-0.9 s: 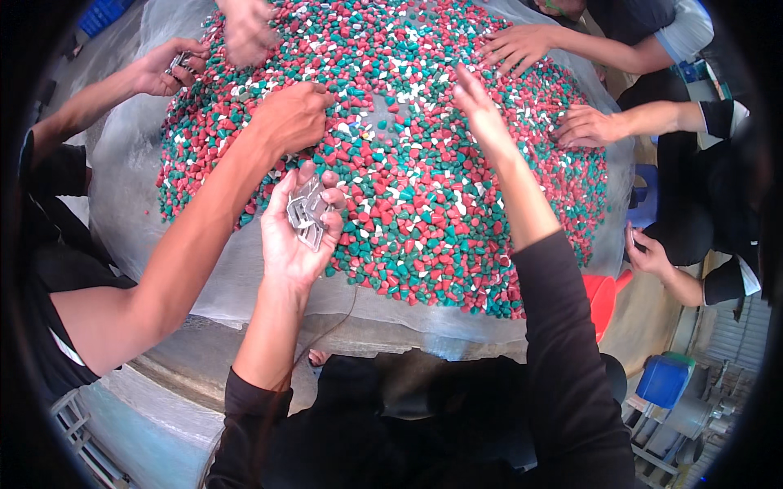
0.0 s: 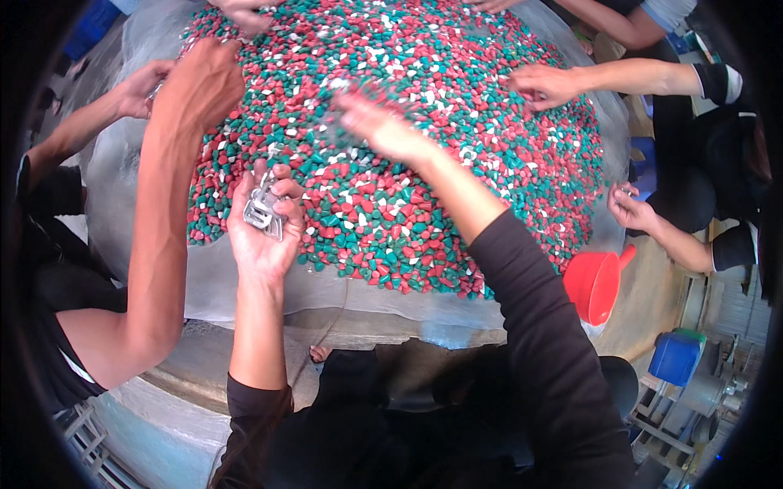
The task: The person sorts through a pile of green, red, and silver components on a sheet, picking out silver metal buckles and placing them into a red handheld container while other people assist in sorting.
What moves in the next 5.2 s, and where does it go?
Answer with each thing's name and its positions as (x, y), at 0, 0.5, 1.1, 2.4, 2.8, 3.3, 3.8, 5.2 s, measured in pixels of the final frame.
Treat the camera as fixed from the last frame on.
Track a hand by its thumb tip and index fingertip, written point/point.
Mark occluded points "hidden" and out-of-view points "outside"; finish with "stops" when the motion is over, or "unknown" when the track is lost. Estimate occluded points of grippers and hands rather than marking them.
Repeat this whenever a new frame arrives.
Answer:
bunch of silver metal buckles: (263, 209) (266, 209) (272, 205) (595, 289) stops
pile of red, green and white pebbles: (391, 147) (378, 152) (397, 135) (397, 135) (400, 127) (381, 147) (382, 154) (378, 148)
left hand: (246, 174)/(258, 157) (243, 175)/(254, 159) (251, 175)/(265, 161) (609, 248)/(603, 239) (363, 203)/(375, 196) (335, 236)/(348, 232) (386, 380)/(387, 375) (344, 313)/(345, 309)
right hand: (343, 118)/(338, 96) (411, 167)/(389, 145) (394, 184)/(395, 163) (609, 265)/(607, 248) (480, 183)/(468, 156) (466, 133)/(452, 110) (487, 241)/(488, 225) (364, 293)/(336, 253)

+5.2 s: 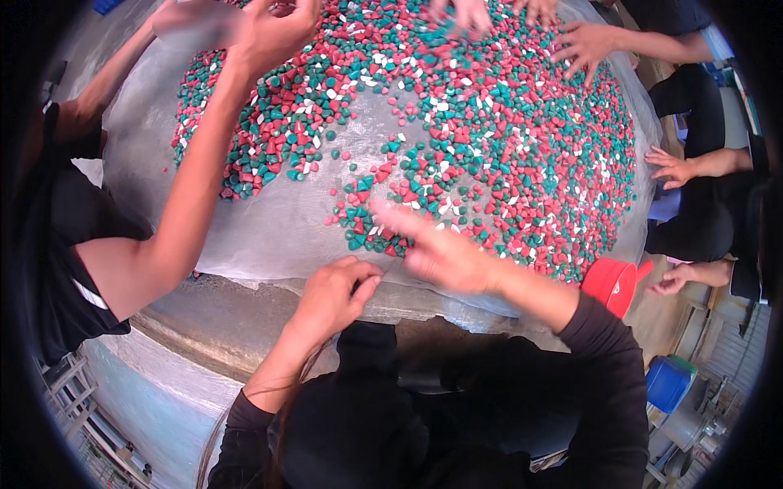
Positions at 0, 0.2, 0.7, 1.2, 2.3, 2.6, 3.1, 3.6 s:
pile of red, green and white pebbles: (422, 122) (437, 132) (451, 122) (468, 122) (467, 113) (413, 102) (386, 83) (378, 92)
left hand: (375, 282)/(376, 278) (373, 287)/(373, 285) (426, 298)/(434, 288) (423, 298)/(438, 282) (422, 291)/(432, 285) (426, 298)/(437, 284) (279, 231)/(269, 220) (282, 236)/(268, 214)
right hand: (405, 262)/(382, 218) (403, 236)/(384, 198) (485, 271)/(463, 241) (587, 102)/(573, 73) (426, 211)/(409, 167) (459, 67)/(454, 54) (213, 196)/(201, 167) outside

